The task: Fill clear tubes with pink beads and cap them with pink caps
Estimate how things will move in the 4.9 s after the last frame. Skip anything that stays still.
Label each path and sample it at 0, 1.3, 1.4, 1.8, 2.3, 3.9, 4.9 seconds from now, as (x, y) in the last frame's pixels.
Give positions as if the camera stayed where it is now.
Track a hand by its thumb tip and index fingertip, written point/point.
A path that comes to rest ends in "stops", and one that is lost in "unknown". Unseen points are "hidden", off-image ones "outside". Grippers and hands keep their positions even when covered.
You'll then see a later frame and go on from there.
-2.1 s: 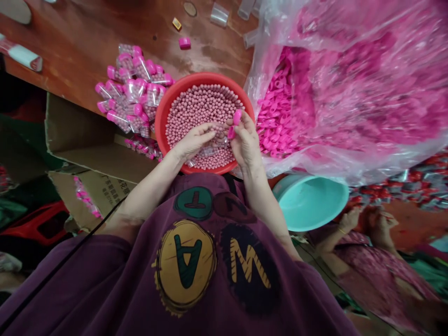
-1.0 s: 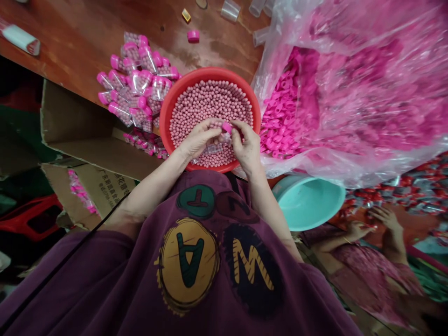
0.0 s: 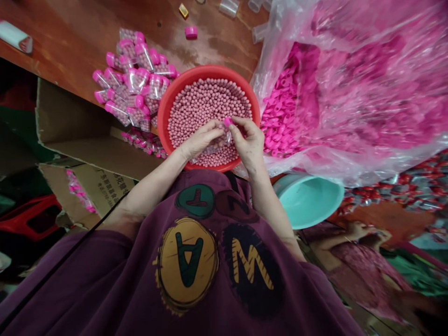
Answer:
clear plastic tube: (223, 130) (226, 141) (223, 140) (216, 141) (190, 146) hidden hidden
pink cap: (227, 122) (226, 131) (224, 130) (217, 131) (190, 138) hidden hidden
clear plastic tube: hidden hidden hidden hidden (226, 138) (226, 130) (217, 133)
pink cap: hidden hidden hidden hidden hidden (272, 135) (227, 123)
left hand: (225, 130)/(223, 129) (230, 133)/(225, 136) (232, 132)/(225, 137) (227, 130)/(222, 137) (191, 134)/(188, 139) (225, 139)/(231, 125) (212, 111)/(229, 131)
right hand: (230, 126)/(227, 119) (215, 143)/(222, 125) (213, 145)/(222, 125) (208, 144)/(214, 129) (194, 154)/(194, 132) (270, 131)/(270, 132) (230, 123)/(226, 116)

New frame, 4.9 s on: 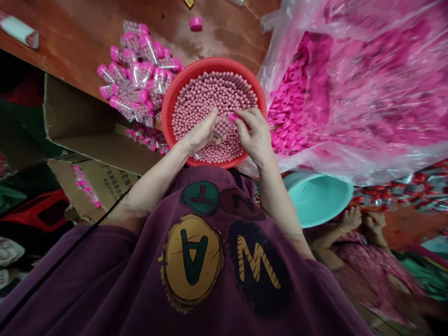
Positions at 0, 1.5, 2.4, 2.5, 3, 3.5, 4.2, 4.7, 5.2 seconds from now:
clear plastic tube: (222, 128) (226, 130) (137, 114) (131, 118) hidden hidden hidden hidden hidden
pink cap: (232, 118) (233, 126) (137, 106) (132, 109) hidden hidden hidden hidden hidden
clear plastic tube: hidden hidden (196, 152) (198, 150) (217, 138) (223, 132) (230, 123) (232, 123) (228, 126)
pink cap: hidden hidden hidden hidden hidden hidden (274, 117) (249, 113) (239, 117)
left hand: (216, 106)/(234, 127) (237, 127)/(232, 133) (145, 107)/(149, 107) (140, 111)/(140, 109) (217, 142)/(224, 131) unknown
right hand: (235, 118)/(231, 111) (243, 125)/(241, 114) (202, 152)/(195, 139) (201, 154)/(193, 141) (220, 131)/(216, 131) (279, 127)/(273, 129) (272, 120)/(273, 113) (248, 117)/(242, 105) (241, 121)/(237, 111)

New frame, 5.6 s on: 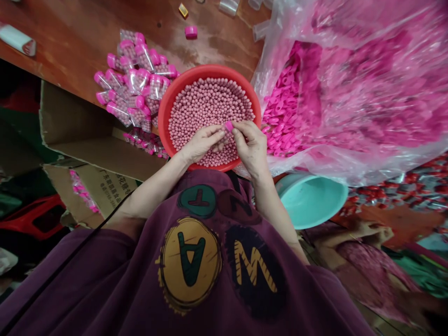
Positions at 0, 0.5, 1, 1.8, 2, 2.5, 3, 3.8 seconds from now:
right hand: (232, 128)/(224, 126) (237, 130)/(230, 126) (236, 130)/(230, 125) (235, 133)/(240, 124) (235, 131)/(239, 120) (223, 137)/(225, 119) (212, 144)/(226, 118) (210, 149)/(224, 123)

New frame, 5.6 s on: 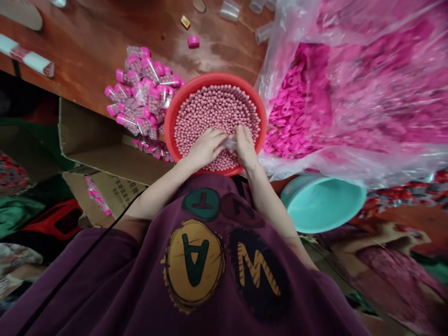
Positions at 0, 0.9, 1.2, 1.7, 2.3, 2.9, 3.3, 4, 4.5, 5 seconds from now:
clear plastic tube: hidden (212, 147) (212, 150) (192, 141) (227, 129) (236, 136) (235, 141) (229, 140) (232, 142) (228, 144)
pink cap: hidden hidden hidden hidden hidden hidden (250, 126) (246, 128) (237, 133) (236, 138)
clear plastic tube: (230, 144) (222, 149) (222, 151) (246, 138) hidden hidden hidden hidden hidden hidden
left hand: (220, 146)/(228, 140) (210, 154)/(212, 149) (212, 155)/(214, 150) (201, 147)/(198, 139) (226, 139)/(231, 141) (241, 138)/(241, 136) (236, 130)/(244, 133) (228, 130)/(238, 133) (240, 135)/(239, 140) (241, 136)/(238, 140)
right hand: (237, 123)/(229, 130) (225, 149)/(221, 141) (227, 147)/(223, 141) (247, 137)/(241, 129) (294, 129)/(289, 124) (289, 122)/(290, 123) (256, 130)/(245, 122) (248, 135)/(241, 123) (244, 136)/(235, 129) (246, 139)/(249, 120)

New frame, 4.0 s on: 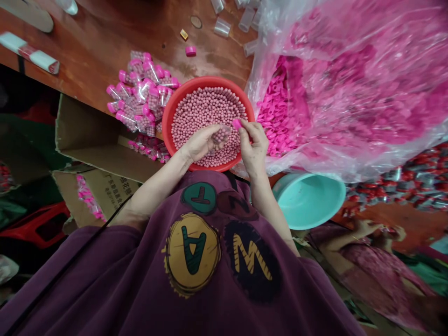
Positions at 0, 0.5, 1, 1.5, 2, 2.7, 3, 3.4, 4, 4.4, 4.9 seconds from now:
clear plastic tube: (222, 134) (224, 136) (221, 137) (225, 142) (150, 102) hidden hidden hidden hidden hidden hidden
pink cap: (237, 123) (229, 127) (228, 132) (227, 132) (154, 94) hidden hidden hidden hidden hidden hidden
clear plastic tube: hidden hidden hidden hidden (211, 149) (220, 142) (220, 140) (202, 120) (219, 130) (230, 126) (221, 132)
pink cap: hidden hidden hidden hidden hidden hidden hidden hidden hidden (256, 121) (230, 121)
left hand: (221, 125)/(230, 129) (232, 130)/(231, 134) (233, 129)/(230, 134) (231, 129)/(231, 133) (164, 98)/(157, 88) (218, 136)/(222, 134) (217, 147)/(222, 133) (205, 127)/(209, 130) (221, 138)/(225, 128) (233, 131)/(237, 123) (224, 122)/(228, 131)
right hand: (239, 129)/(233, 120) (235, 128)/(227, 125) (237, 132)/(239, 117) (215, 144)/(223, 129) (208, 153)/(211, 137) (211, 146)/(218, 134) (227, 133)/(217, 143) (262, 134)/(257, 139) (266, 135)/(267, 137) (254, 126)/(248, 116) (232, 123)/(227, 114)

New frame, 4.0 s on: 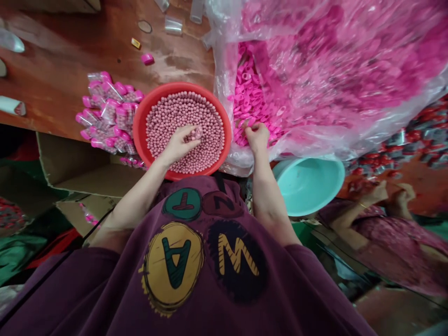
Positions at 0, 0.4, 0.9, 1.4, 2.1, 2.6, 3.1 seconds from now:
clear plastic tube: (195, 133) (199, 131) (192, 139) (193, 139) (198, 144) (195, 141) (201, 145)
pink cap: hidden (226, 119) (198, 125) (194, 130) (202, 139) (200, 134) (199, 133)
left hand: (199, 142)/(201, 130) (202, 135)/(207, 125) (190, 129)/(199, 136) (195, 131)/(198, 135) (205, 142)/(207, 143) (198, 134)/(202, 137) (199, 133)/(200, 137)
right hand: (248, 127)/(249, 128) (225, 125)/(218, 115) (199, 128)/(195, 119) (195, 131)/(192, 129) (204, 141)/(198, 130) (209, 137)/(208, 119) (195, 150)/(197, 127)

